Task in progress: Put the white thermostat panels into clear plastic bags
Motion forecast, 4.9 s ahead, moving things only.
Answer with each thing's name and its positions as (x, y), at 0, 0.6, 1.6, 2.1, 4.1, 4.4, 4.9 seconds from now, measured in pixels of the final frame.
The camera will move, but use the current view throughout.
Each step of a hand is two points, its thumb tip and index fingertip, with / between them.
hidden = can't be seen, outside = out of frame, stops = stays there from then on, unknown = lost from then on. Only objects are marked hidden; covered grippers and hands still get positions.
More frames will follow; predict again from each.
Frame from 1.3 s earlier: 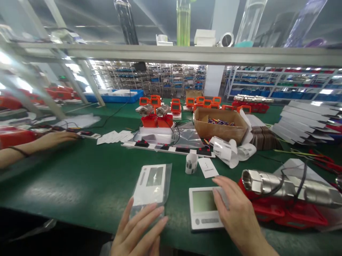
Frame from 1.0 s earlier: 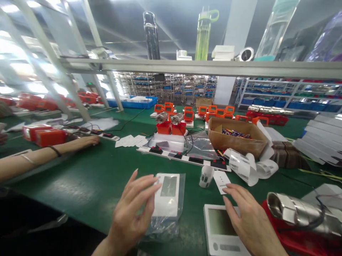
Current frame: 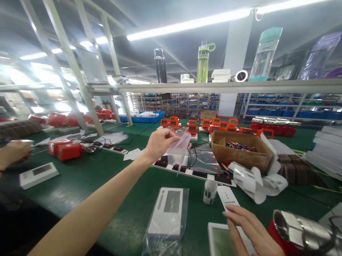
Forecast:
white thermostat panel with grey screen: (227, 243) (227, 243) (227, 243) (227, 243) (227, 243) (229, 242) outside
clear plastic bag: (178, 148) (201, 179) (205, 206) (193, 186) outside outside outside
small white printed card: (228, 197) (228, 197) (228, 197) (228, 197) outside outside outside
left hand: (179, 138)/(175, 142) (209, 173)/(199, 172) (212, 191)/(210, 190) (184, 164)/(181, 165) outside outside outside
right hand: (231, 224)/(225, 216) (226, 182)/(218, 171) (221, 197)/(215, 198) (230, 223)/(222, 209) outside/(230, 230) outside/(233, 226) outside/(226, 241)

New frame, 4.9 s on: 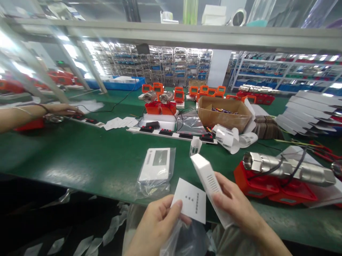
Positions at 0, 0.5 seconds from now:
white thermostat panel with grey screen: (212, 190) (191, 198)
left hand: (186, 200)/(191, 215) (185, 207)/(189, 202)
right hand: (210, 197)/(203, 177) (196, 229)/(197, 179)

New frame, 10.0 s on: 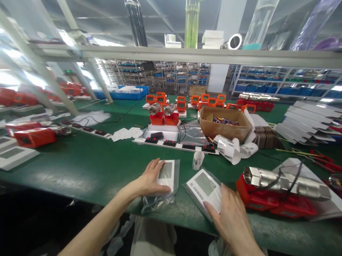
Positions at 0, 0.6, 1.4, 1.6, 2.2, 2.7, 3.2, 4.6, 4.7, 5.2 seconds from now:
white thermostat panel in a clear bag: (165, 177) (166, 200) (184, 193) (194, 197) (206, 195) (207, 196) (212, 195) (218, 194) stops
white thermostat panel with grey screen: (206, 191) (205, 199) (190, 188) (197, 188) (205, 182) (205, 182) (211, 180) (221, 180) stops
clear plastic bag: (206, 194) (207, 207) (189, 184) (195, 185) (203, 177) (204, 178) (211, 175) (216, 182) stops
left hand: (166, 189)/(163, 162) (150, 216)/(169, 197) unknown
right hand: (210, 198)/(222, 186) (209, 205)/(217, 208) (192, 208)/(198, 189) (211, 211)/(204, 188) (222, 205)/(215, 178) (224, 208)/(218, 177) (233, 205)/(231, 177) (254, 200)/(248, 184) (254, 197)/(247, 182) (219, 165)/(216, 164)

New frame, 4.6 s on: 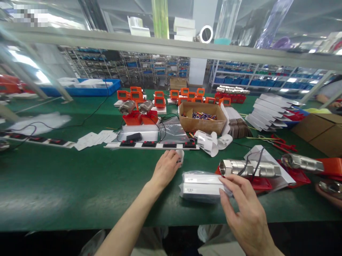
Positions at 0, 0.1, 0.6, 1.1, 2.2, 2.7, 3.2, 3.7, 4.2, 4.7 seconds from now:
curled sheet of barcode labels: (180, 156) (177, 155) (180, 161) (178, 167) (178, 159) (175, 162) (173, 165) (170, 163) (166, 159) (163, 162)
left hand: (180, 162)/(181, 161) (178, 160)/(178, 161) (167, 156)/(171, 161) (165, 159)/(171, 160) (170, 154)/(173, 146) (169, 157)/(171, 146) (170, 157)/(171, 148) (167, 151)/(168, 144) (171, 155)/(173, 149) (170, 158)/(173, 153)
right hand: (226, 192)/(221, 179) (226, 190)/(220, 178) (195, 165)/(193, 164) (190, 167)/(191, 176) (192, 165)/(193, 174) (190, 169)/(192, 180) (188, 171)/(191, 182) (185, 174)/(189, 184) (182, 155)/(179, 149) (179, 161)/(175, 157)

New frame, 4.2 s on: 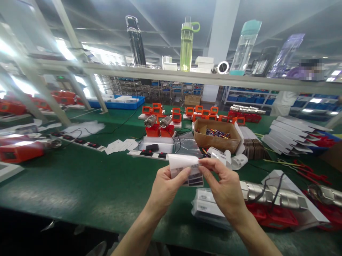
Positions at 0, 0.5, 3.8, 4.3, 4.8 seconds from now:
right hand: (202, 168)/(199, 162) (198, 173)/(195, 169) (317, 124)/(324, 111) unknown

